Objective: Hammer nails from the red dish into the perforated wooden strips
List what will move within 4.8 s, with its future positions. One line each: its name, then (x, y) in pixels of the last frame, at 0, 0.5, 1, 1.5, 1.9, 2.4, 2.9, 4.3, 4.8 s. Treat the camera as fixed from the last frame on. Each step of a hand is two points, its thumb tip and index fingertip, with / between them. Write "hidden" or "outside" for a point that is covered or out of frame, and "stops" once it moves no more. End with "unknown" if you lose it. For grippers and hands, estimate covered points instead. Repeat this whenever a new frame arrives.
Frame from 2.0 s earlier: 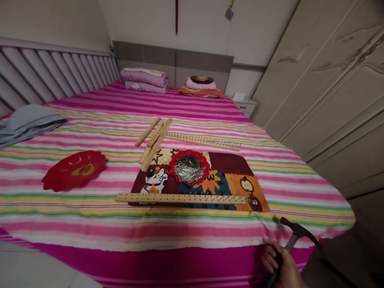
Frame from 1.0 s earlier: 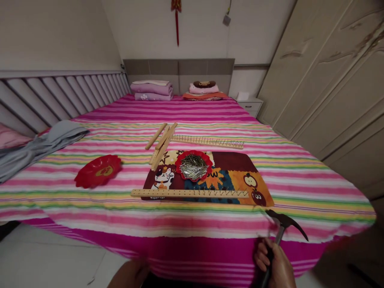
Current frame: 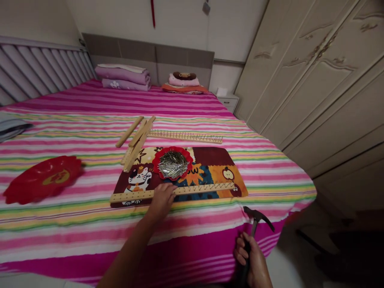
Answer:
claw hammer: (252, 236) (251, 233) (251, 233) (251, 233) (251, 232) (252, 233) (251, 234) (220, 216) (226, 223)
perforated wooden strip, partly nailed: (176, 191) (187, 189) stops
small steel nail: hidden hidden hidden hidden hidden (170, 164) (187, 183) (190, 185) hidden
left hand: (173, 193)/(177, 188) (171, 180)/(174, 178) (174, 170)/(174, 173) (170, 173)/(170, 175) (170, 167)/(171, 167) (170, 165)/(170, 163) (188, 184)/(189, 183) (189, 185)/(191, 188) (173, 176)/(176, 176)
right hand: (242, 231)/(244, 238) (243, 230)/(243, 239) (242, 231)/(243, 237) (242, 230)/(242, 236) (241, 229)/(243, 236) (242, 229)/(244, 236) (241, 228)/(243, 235) (217, 217)/(215, 231) unknown

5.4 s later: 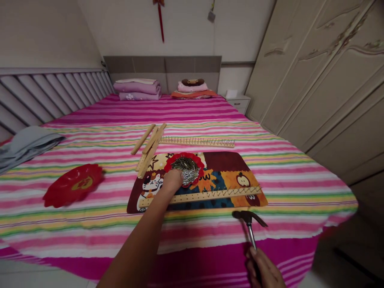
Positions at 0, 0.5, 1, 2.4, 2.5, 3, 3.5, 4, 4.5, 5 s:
claw hammer: (254, 245) (253, 245) (255, 247) (255, 247) (258, 249) (256, 244) (256, 244) (257, 245) (257, 245) (240, 247)
small steel nail: hidden (181, 172) (198, 192) (201, 193) hidden hidden hidden hidden hidden hidden
small steel nail: hidden hidden hidden hidden hidden hidden (188, 176) (197, 190) stops
left hand: (181, 176)/(182, 179) (182, 174)/(181, 175) (199, 191)/(196, 191) (199, 194)/(201, 192) (192, 187)/(194, 185) (184, 178)/(185, 179) (191, 180)/(187, 176) (198, 192)/(196, 191) stops
right hand: (252, 246)/(247, 257) (252, 246)/(247, 256) (252, 246)/(248, 257) (252, 251)/(247, 253) (256, 250)/(251, 256) (255, 244)/(250, 253) (255, 243)/(251, 252) (254, 242)/(251, 252) (254, 243)/(251, 252) (240, 254)/(241, 252)

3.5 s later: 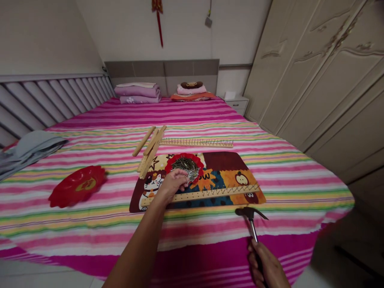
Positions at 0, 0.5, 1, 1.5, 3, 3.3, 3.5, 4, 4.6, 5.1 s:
claw hammer: (255, 239) (255, 240) (255, 240) (239, 242) (255, 240) stops
small steel nail: (188, 175) (197, 188) (198, 190) (198, 190) (196, 190) (197, 188) (198, 190) hidden hidden hidden
left hand: (191, 178)/(187, 175) (198, 190)/(196, 190) (197, 191)/(199, 191) (197, 193)/(199, 191) (197, 192)/(196, 194) (197, 194)/(198, 195) (197, 195)/(199, 196) (195, 196)/(197, 195) (180, 177)/(181, 179) (180, 176)/(181, 179)
right hand: (253, 239)/(250, 248) (253, 238)/(250, 248) (253, 238)/(250, 247) (239, 249)/(240, 248) (253, 239)/(249, 248) stops

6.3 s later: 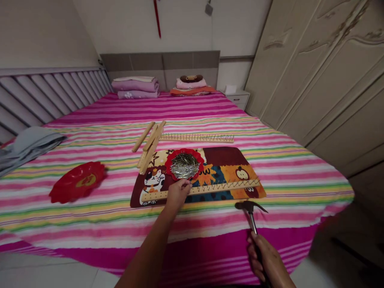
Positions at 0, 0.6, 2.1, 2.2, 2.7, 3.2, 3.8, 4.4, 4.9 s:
claw hammer: (255, 232) (255, 233) (255, 232) (256, 232) (255, 232) (255, 232) (256, 231) (229, 220) (246, 231)
left hand: (191, 185)/(191, 186) (192, 186)/(194, 189) (189, 187)/(188, 186) (192, 190)/(190, 189) (193, 190)/(194, 191) (192, 192)/(194, 193) (179, 174)/(181, 173) (179, 172)/(180, 175) (183, 179)/(182, 179)
right hand: (253, 230)/(250, 240) (253, 230)/(250, 240) (253, 230)/(250, 239) (253, 230)/(250, 239) (253, 231)/(250, 239) (253, 230)/(249, 239) (254, 231)/(250, 240) (226, 224)/(228, 233) (245, 232)/(242, 242)

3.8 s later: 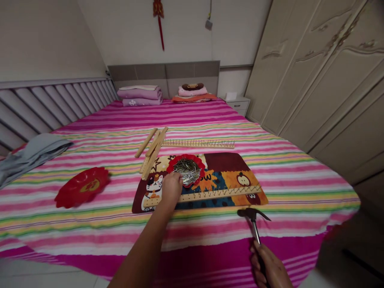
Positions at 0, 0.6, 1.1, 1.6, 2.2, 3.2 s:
claw hammer: (258, 239) (230, 228) (248, 239) stops
small steel nail: hidden hidden (184, 186) (184, 192) (185, 192) (188, 193)
left hand: (180, 180)/(183, 179) (181, 178)/(182, 181) (184, 185)/(183, 185) (183, 193)/(183, 191) (186, 194)/(184, 191) (188, 193)/(190, 192)
right hand: (256, 240)/(253, 250) (227, 231)/(229, 241) (247, 240)/(245, 251) stops

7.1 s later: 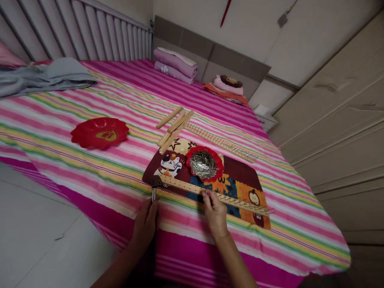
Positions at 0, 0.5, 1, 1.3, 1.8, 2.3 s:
claw hammer: (153, 208) (154, 209) (155, 210) (175, 207) (183, 208) (222, 230)
right hand: (204, 194)/(203, 192) (201, 190)/(201, 190) (200, 191)/(200, 188) (199, 191)/(200, 188) (206, 199)/(204, 198) (220, 230)/(213, 226)

